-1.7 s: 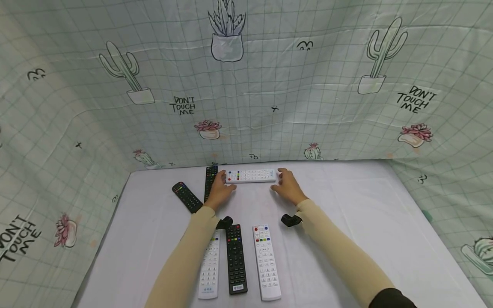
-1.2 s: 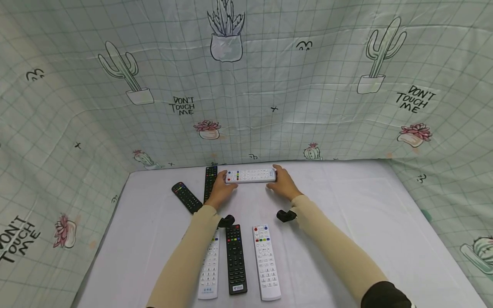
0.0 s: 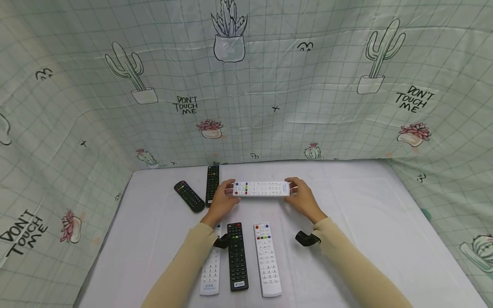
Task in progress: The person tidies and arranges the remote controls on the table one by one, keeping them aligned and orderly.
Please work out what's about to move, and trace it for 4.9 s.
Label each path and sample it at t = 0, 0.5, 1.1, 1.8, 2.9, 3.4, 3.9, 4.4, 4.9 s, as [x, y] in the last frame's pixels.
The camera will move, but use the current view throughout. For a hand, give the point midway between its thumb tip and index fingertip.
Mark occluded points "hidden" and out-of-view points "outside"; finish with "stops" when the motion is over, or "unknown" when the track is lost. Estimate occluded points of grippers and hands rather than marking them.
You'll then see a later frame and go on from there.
white remote control: [261, 189] [268, 201] [273, 213] [281, 226] [288, 241] [290, 246] [293, 247] [293, 250] [293, 251]
left hand: [239, 189] [243, 198] [246, 207] [254, 210] [270, 212] [276, 213] [283, 214] [286, 217] [287, 218]
right hand: [287, 189] [295, 203] [300, 219] [304, 239] [307, 263] [304, 268] [306, 270] [302, 271] [302, 272]

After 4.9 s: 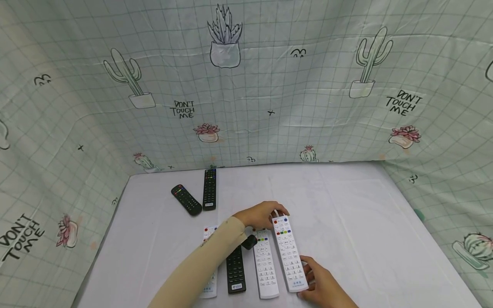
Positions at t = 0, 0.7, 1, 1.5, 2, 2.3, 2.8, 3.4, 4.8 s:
left hand: [283, 220] [284, 223] [284, 223] [284, 224] [278, 221] [261, 213] [236, 205] [213, 197] [204, 183]
right hand: [299, 273] [300, 274] [300, 275] [300, 276] [302, 269] [300, 256] [283, 238] [256, 217] [219, 203]

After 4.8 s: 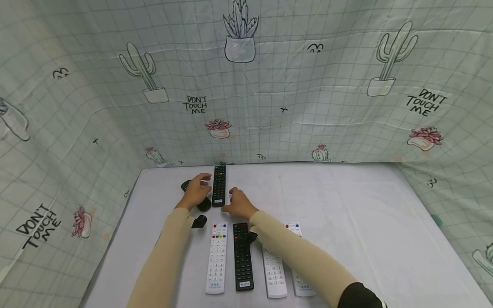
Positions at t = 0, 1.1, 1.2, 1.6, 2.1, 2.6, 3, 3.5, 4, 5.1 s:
long black remote control with white label: [219, 186] [219, 184] [219, 184] [214, 183] [218, 187] [222, 187] [226, 184] [240, 183] [251, 191] [282, 221]
left hand: [213, 180] [212, 182] [212, 182] [212, 181] [208, 178] [208, 178] [210, 176] [221, 180] [231, 190] [258, 214]
right hand: [228, 200] [222, 194] [222, 193] [226, 194] [236, 196] [241, 195] [249, 192] [264, 186] [276, 192] [307, 226]

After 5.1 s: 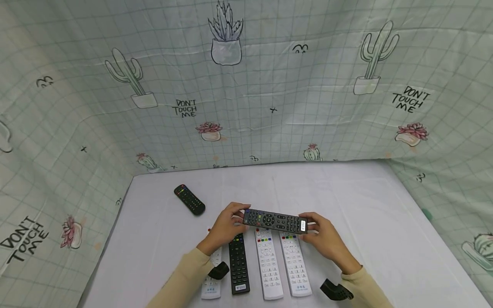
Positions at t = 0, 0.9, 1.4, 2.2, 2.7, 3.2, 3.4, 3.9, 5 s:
long black remote control with white label: [275, 221] [303, 237] [310, 241] [320, 241] [320, 244] [319, 247] [318, 247] [308, 237] [308, 237]
left hand: [251, 215] [277, 215] [289, 213] [306, 213] [307, 217] [308, 220] [308, 220] [300, 215] [224, 193]
right hand: [300, 225] [320, 252] [323, 262] [326, 262] [324, 264] [323, 266] [323, 266] [322, 262] [288, 218]

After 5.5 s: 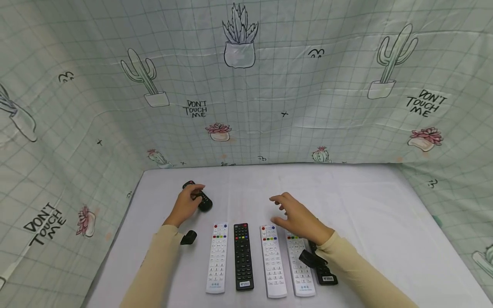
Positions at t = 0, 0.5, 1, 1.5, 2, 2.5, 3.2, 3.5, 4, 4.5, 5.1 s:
short rounded black remote control: [200, 198] [200, 198] [200, 198] [200, 198] [200, 198] [198, 197] [200, 197] [202, 197] [210, 193] [219, 194] [232, 197]
left hand: [206, 191] [188, 193] [182, 191] [181, 188] [183, 188] [188, 187] [193, 189] [194, 189] [197, 187] [203, 189] [214, 193]
right hand: [272, 208] [247, 203] [224, 203] [218, 202] [214, 204] [210, 205] [214, 205] [217, 204] [228, 199] [237, 198] [251, 199]

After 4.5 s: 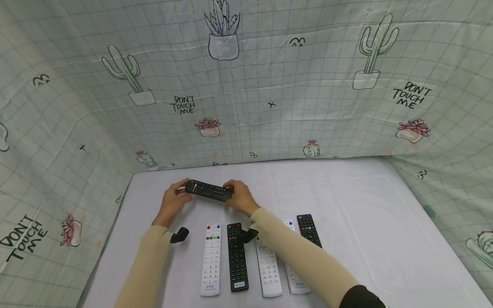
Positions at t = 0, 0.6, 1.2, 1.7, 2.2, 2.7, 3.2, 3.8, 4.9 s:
short rounded black remote control: [209, 191] [221, 193] [240, 198] [259, 202] [285, 212] [307, 221] [323, 227] [331, 233] [334, 240]
left hand: [193, 187] [204, 191] [222, 194] [238, 199] [262, 205] [285, 209] [306, 209] [319, 210] [325, 215]
right hand: [227, 195] [241, 195] [262, 201] [281, 205] [304, 218] [326, 230] [337, 241] [342, 250] [344, 254]

